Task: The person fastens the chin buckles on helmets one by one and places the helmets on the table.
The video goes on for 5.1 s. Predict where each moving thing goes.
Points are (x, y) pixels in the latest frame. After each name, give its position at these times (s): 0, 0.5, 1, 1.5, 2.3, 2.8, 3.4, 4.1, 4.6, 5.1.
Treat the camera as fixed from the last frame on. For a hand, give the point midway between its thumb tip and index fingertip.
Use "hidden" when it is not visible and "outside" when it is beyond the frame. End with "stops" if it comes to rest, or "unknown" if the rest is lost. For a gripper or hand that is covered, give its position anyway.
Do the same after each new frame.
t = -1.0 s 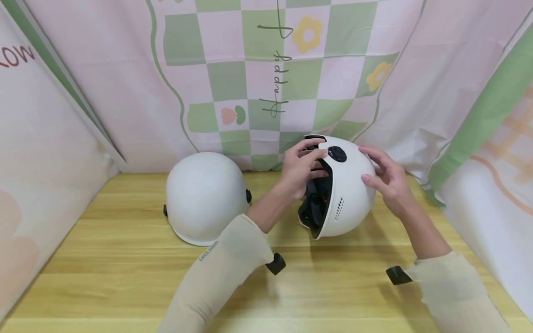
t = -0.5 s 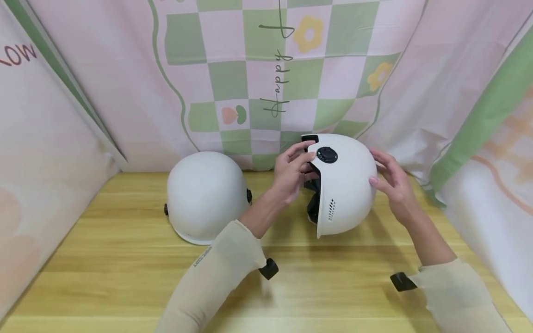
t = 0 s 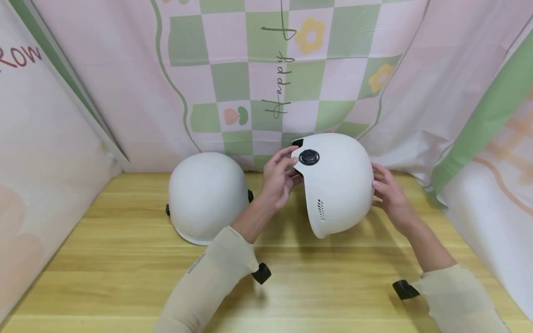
white helmet: (336, 183) (333, 187) (331, 189) (326, 191) (318, 204) (315, 203) (314, 200) stops
left hand: (310, 153) (303, 162) (300, 167) (305, 173) (304, 185) (304, 184) (303, 183) (304, 183) (306, 182) (308, 181)
right hand: (381, 172) (382, 175) (381, 175) (375, 177) (363, 185) (358, 185) stops

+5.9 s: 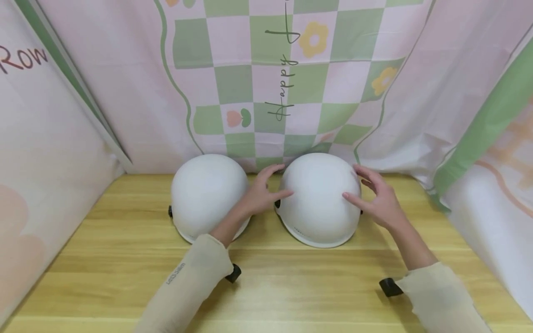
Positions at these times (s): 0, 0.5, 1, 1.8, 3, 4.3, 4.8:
left hand: (299, 178) (276, 176) (249, 173) (203, 176) (194, 184) (194, 183) (185, 180)
right hand: (359, 180) (333, 180) (297, 189) (258, 193) (250, 189) (251, 187) (249, 180)

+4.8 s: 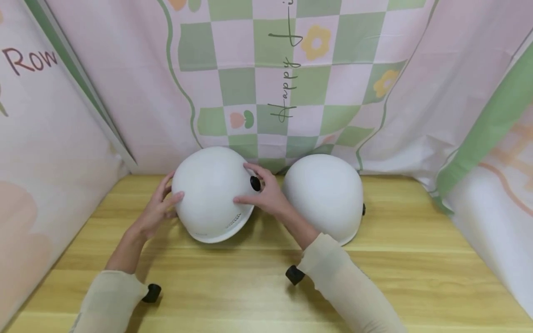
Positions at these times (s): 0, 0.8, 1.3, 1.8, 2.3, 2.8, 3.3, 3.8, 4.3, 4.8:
white helmet with red buckle: (213, 194) (213, 190) (211, 190) (198, 189) (190, 189) (183, 185) (185, 186) (186, 191) (184, 196) (186, 199)
left hand: (189, 180) (189, 189) (185, 175) (188, 166) (176, 167) (168, 163) (158, 170) (159, 184) (157, 191) (158, 192)
right hand: (251, 181) (250, 170) (245, 169) (243, 171) (255, 183) (257, 195) (257, 203) (264, 196) (257, 197) (254, 194)

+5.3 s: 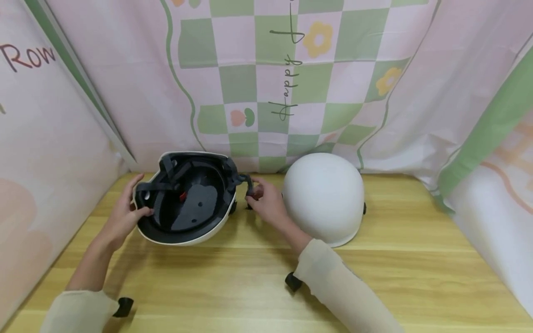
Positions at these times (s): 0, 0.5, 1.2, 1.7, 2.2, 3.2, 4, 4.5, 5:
white helmet with red buckle: (186, 198) (188, 200) (187, 200) (188, 200) (194, 203) stops
left hand: (158, 192) (161, 192) (161, 192) (161, 192) (166, 193) (166, 194) (166, 195) (172, 188) (180, 191)
right hand: (259, 187) (269, 173) (274, 181) (288, 174) (289, 168) (293, 171) (286, 173) (277, 171) (257, 174)

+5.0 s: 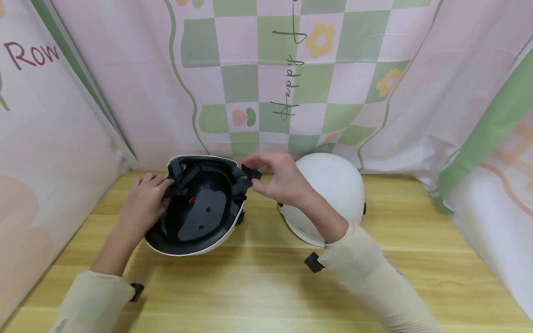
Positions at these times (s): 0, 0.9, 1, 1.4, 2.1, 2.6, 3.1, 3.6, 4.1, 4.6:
white helmet with red buckle: (195, 205) (198, 206) (198, 206) (200, 210) (197, 210) (196, 212) (197, 213) (200, 213) stops
left hand: (181, 190) (199, 189) (199, 187) (199, 183) (205, 185) (206, 188) (209, 190) stops
right hand: (258, 173) (230, 190) (230, 189) (228, 192) (225, 197) (227, 192) (226, 193) (229, 187) stops

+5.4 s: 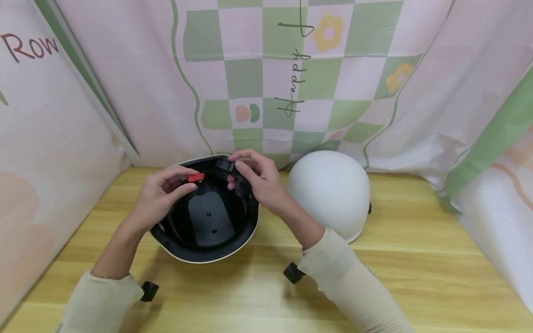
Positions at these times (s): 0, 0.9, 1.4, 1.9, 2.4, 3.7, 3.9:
left hand: (209, 181) (214, 186) (220, 193) (224, 194) (222, 195) (171, 177) (166, 181)
right hand: (242, 164) (231, 183) (233, 190) (232, 193) (231, 194) (252, 178) (256, 183)

